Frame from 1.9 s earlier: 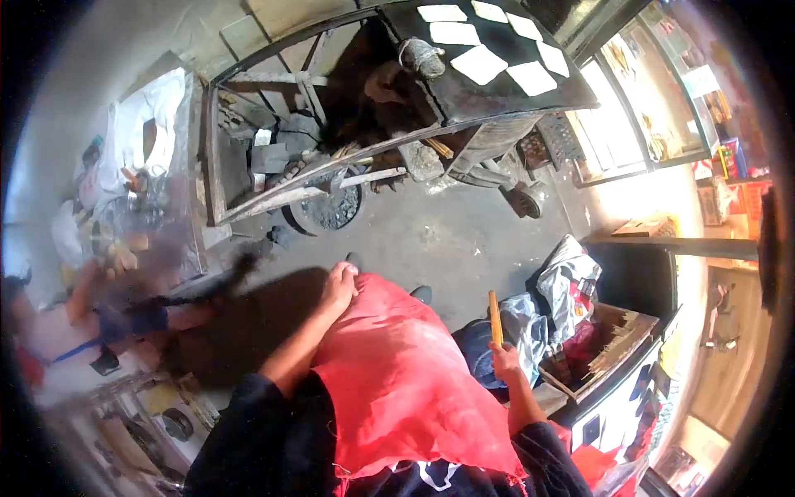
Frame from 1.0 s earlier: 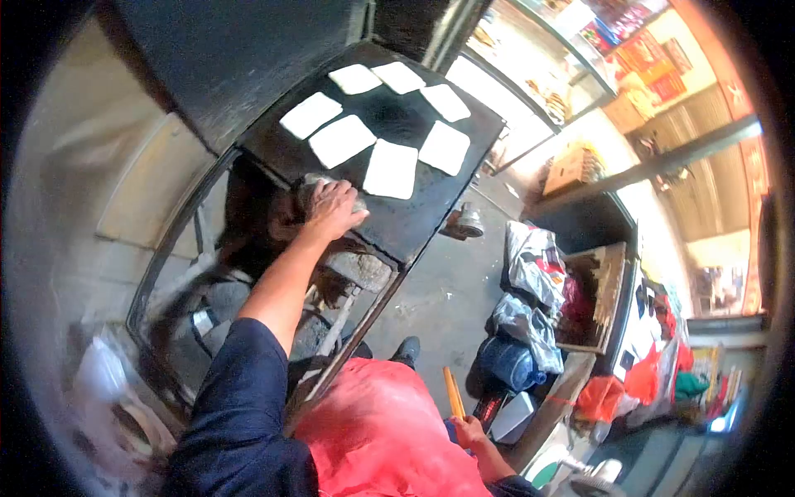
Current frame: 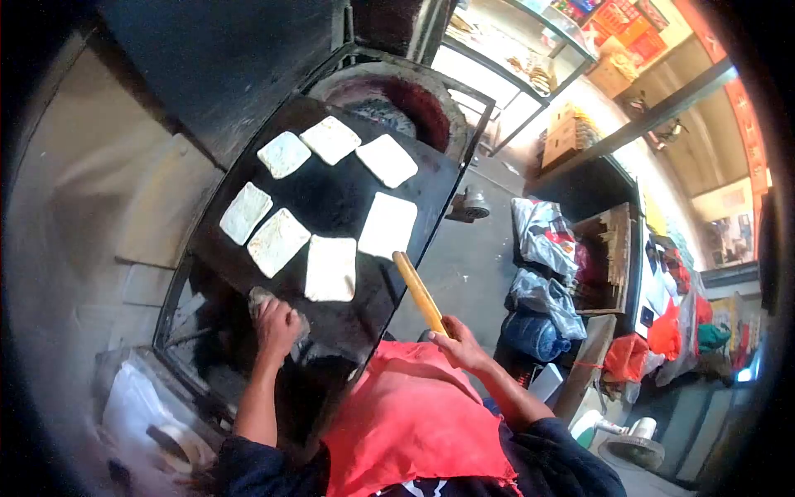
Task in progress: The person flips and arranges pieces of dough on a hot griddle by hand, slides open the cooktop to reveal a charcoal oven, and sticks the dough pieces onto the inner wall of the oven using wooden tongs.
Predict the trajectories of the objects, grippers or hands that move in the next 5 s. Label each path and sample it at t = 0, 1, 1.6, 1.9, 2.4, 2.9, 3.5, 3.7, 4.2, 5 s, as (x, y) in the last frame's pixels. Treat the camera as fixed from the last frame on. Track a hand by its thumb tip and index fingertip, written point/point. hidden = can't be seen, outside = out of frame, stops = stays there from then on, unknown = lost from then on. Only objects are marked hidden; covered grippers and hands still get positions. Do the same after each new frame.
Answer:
wooden tongs: (421, 297) (475, 370) (458, 339) (439, 287) (415, 245) (473, 134) (459, 137) (450, 188) (403, 258) (439, 164)
black sliding griddle plate: (317, 242) (281, 299) stops
gray rag: (276, 316) (235, 398) stops
square dough piece: (386, 160) (386, 160) (386, 160) (339, 250) (364, 239) (435, 133) (428, 138) stops
square dough piece: (388, 226) (388, 226) (388, 226) (388, 226) (388, 226) (388, 226) (388, 226) (329, 321) (367, 262) (407, 168)
left hand: (292, 313)/(287, 315) (418, 411)/(413, 409) (384, 351)/(379, 348) (350, 272)/(342, 266) (351, 268)/(349, 262) (448, 300)/(448, 300) (412, 308)/(414, 308) (348, 324)/(348, 327) (356, 287)/(339, 284) (443, 327)/(443, 327)
right hand: (432, 335)/(437, 324) (493, 398)/(488, 389) (484, 363)/(477, 354) (465, 307)/(464, 301) (442, 253)/(439, 255) (475, 138)/(478, 147) (466, 151)/(439, 128) (486, 180)/(480, 192) (436, 259)/(433, 261) (430, 153)/(430, 164)

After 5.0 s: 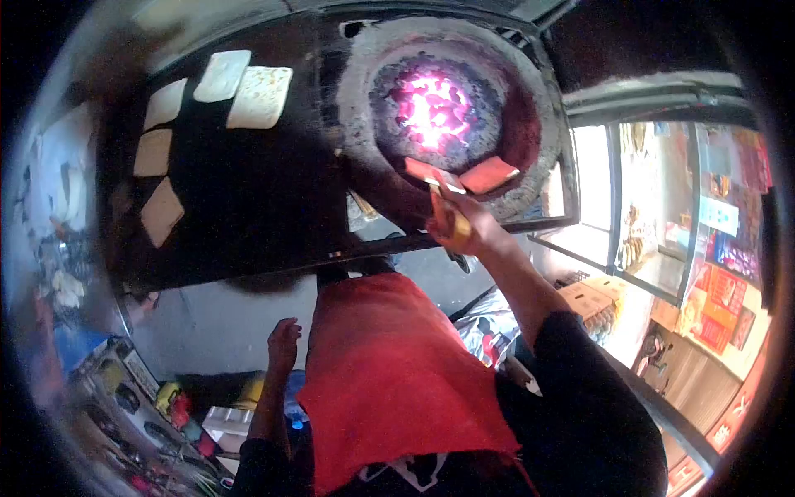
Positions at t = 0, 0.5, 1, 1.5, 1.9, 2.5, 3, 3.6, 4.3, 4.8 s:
wooden tongs: (447, 214) (311, 257) (331, 254) (413, 228) (548, 157) (408, 181) (294, 189) (400, 204) (416, 192) (389, 179)
square dough piece: (161, 211) (167, 207) (272, 221) (374, 189) (520, 130) (516, 124) stops
square dough piece: (260, 97) (260, 97) (260, 97) (260, 97) (260, 97) (260, 97) (280, 119) (378, 139) (394, 143) (375, 124)
left hand: (294, 325)/(297, 322) (161, 218)/(157, 213) (267, 247)/(262, 233) (309, 252)/(305, 236) (309, 340)/(308, 341) (296, 321)/(294, 316) (267, 329)/(267, 324) (290, 317)/(292, 313) (305, 318)/(306, 314) (283, 320)/(285, 318)
right hand: (452, 194)/(441, 202) (342, 294)/(344, 279) (355, 295)/(354, 277) (440, 271)/(434, 250) (555, 176)/(559, 173) (457, 229)/(445, 218) (299, 214)/(298, 216) (407, 212)/(394, 226) (432, 191)/(407, 205) (399, 172)/(381, 185)

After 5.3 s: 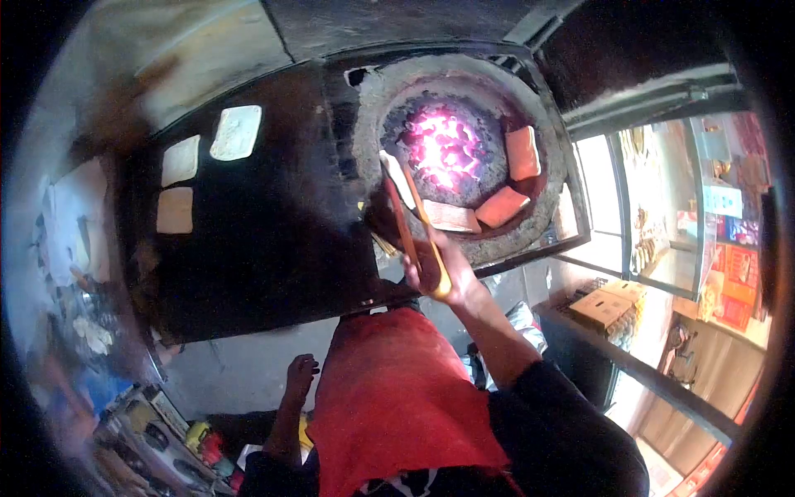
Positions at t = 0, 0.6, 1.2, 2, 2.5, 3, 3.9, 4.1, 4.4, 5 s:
wooden tongs: (416, 230) (248, 176) (516, 167) (551, 100) (210, 274) (263, 272) (372, 147) (340, 141) (234, 225) (221, 217)
square dough piece: (236, 132) (229, 129) (472, 116) (496, 107) stops
square dough piece: (175, 210) (175, 210) (175, 210) (175, 210) (175, 210) (245, 210) (396, 118) stops
square dough piece: (180, 160) (180, 160) (180, 160) (180, 160) (180, 160) (180, 160) (180, 160) (180, 160) (180, 160) (208, 161)
left hand: (312, 360)/(313, 357) (295, 374)/(297, 371) (315, 358)/(318, 358) (345, 366)/(345, 363) (311, 373)/(315, 370) (304, 378)/(306, 376) (299, 364)/(299, 360) (301, 367)/(301, 364) (293, 365)/(297, 362) (302, 386)/(305, 385)
right hand: (431, 227)/(412, 245) (245, 174)/(256, 189) (527, 204)/(529, 191) (557, 124)/(562, 114) (212, 285)/(225, 292) (268, 288)/(271, 293) (394, 140)/(371, 135) (360, 142)/(326, 147) (233, 244)/(241, 255) (216, 226)/(222, 238)

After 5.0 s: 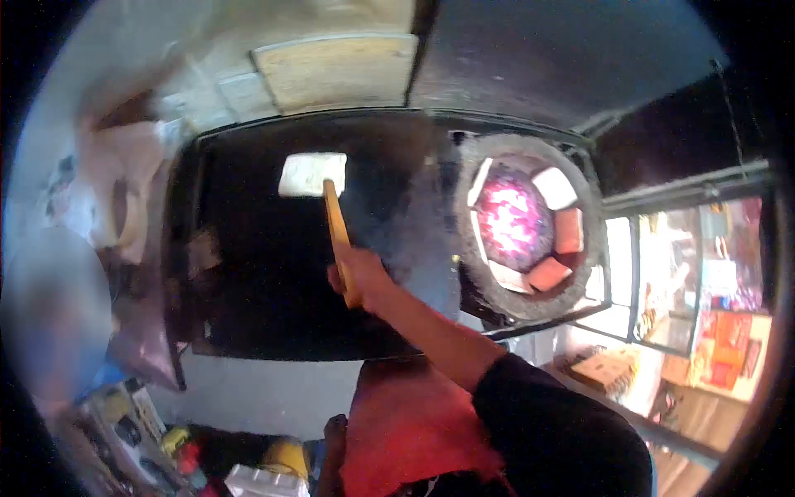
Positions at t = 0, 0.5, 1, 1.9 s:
wooden tongs: (339, 240) (550, 218) (559, 165) (597, 343)
square dough piece: (312, 175) (521, 165) (535, 174) (596, 227)
left hand: (342, 418)/(343, 418) (364, 386)/(367, 387) (388, 412)/(390, 413) (381, 376)/(379, 377)
right hand: (333, 247)/(333, 261) (569, 238)/(553, 232) (565, 174)/(567, 174) (578, 372)/(605, 358)

